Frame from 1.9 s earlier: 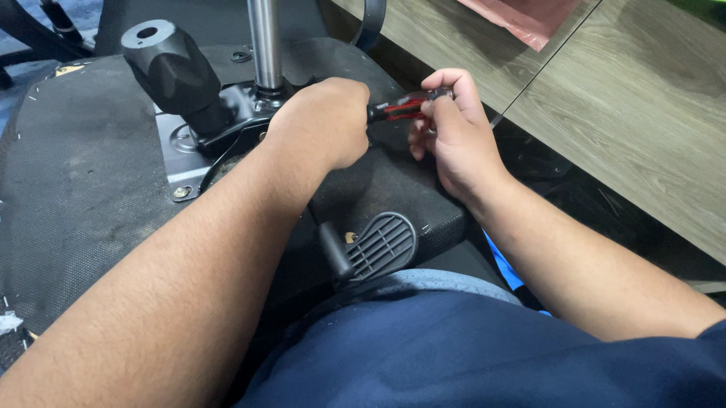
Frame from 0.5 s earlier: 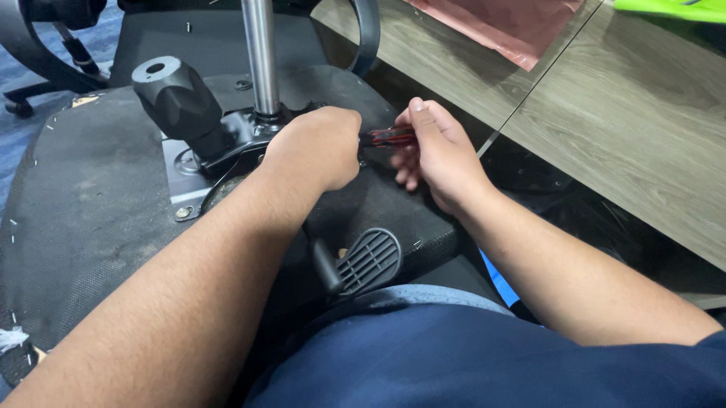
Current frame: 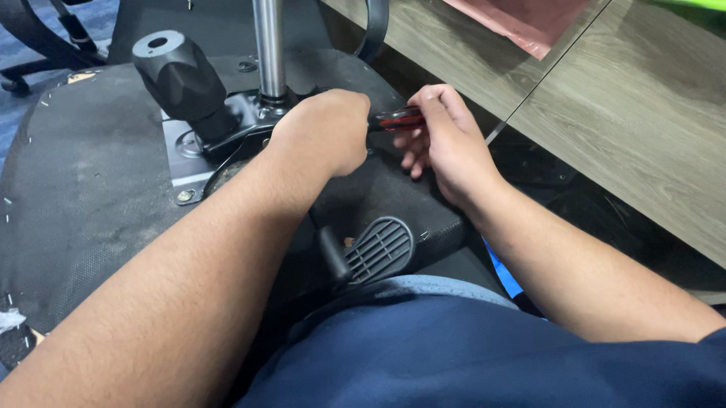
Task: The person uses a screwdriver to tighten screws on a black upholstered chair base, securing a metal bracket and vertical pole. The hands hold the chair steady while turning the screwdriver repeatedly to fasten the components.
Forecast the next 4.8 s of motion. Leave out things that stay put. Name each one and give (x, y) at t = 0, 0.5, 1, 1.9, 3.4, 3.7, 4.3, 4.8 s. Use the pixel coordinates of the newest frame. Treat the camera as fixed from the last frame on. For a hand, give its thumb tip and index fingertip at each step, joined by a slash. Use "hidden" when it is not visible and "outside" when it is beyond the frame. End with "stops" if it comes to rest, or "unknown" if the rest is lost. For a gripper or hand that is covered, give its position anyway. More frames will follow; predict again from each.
left hand: (352, 140)/(352, 128) (352, 135)/(355, 124) (349, 137)/(352, 124) (352, 135)/(358, 121) stops
right hand: (428, 96)/(413, 106) (430, 96)/(418, 101) (426, 97)/(413, 103) (427, 113)/(422, 101) (426, 103)/(416, 111) (425, 123)/(425, 101) (424, 107)/(429, 90) (430, 105)/(421, 98)

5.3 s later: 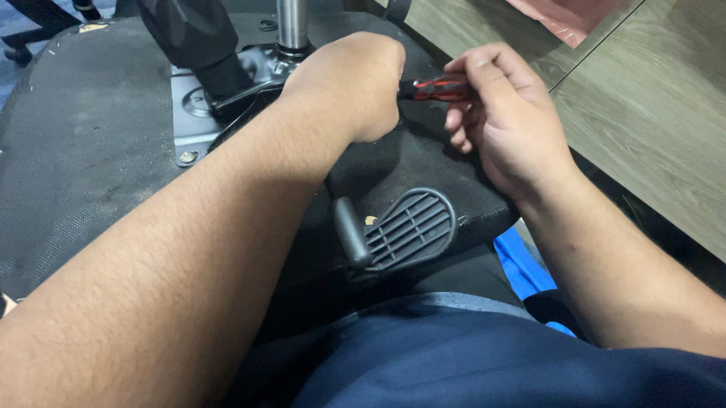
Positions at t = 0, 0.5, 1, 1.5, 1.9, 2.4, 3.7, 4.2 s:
red and black screwdriver: (432, 88) (428, 87) (429, 83) (432, 82) stops
left hand: (375, 99)/(384, 81) (372, 102)/(389, 80) (397, 106)/(398, 84) (402, 105)/(398, 87) (407, 101)/(401, 83) (406, 104)/(400, 86) (406, 100)/(403, 78) (406, 105)/(399, 84)
right hand: (476, 59)/(456, 68) (468, 50)/(441, 65) (466, 51)/(450, 62) (469, 51)/(441, 60) (470, 52)/(449, 56) (479, 40)/(447, 56) (468, 77)/(474, 42) (462, 84)/(474, 41)

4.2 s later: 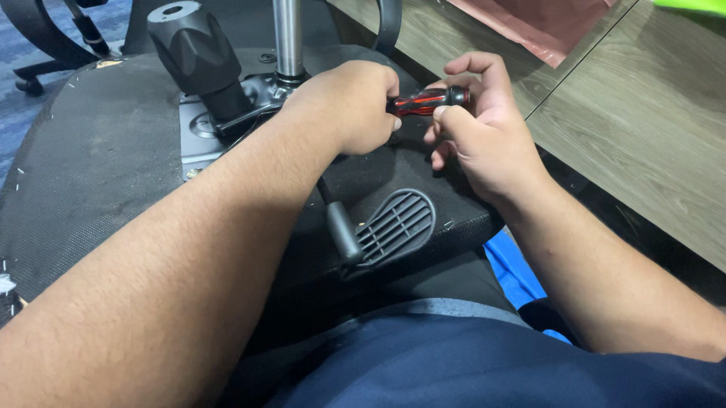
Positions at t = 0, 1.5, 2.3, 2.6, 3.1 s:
red and black screwdriver: (419, 103) (418, 108) stops
right hand: (443, 109)/(452, 72) (439, 109)/(437, 82) (437, 86)/(425, 105) (437, 116)/(438, 91) (437, 118)/(436, 91)

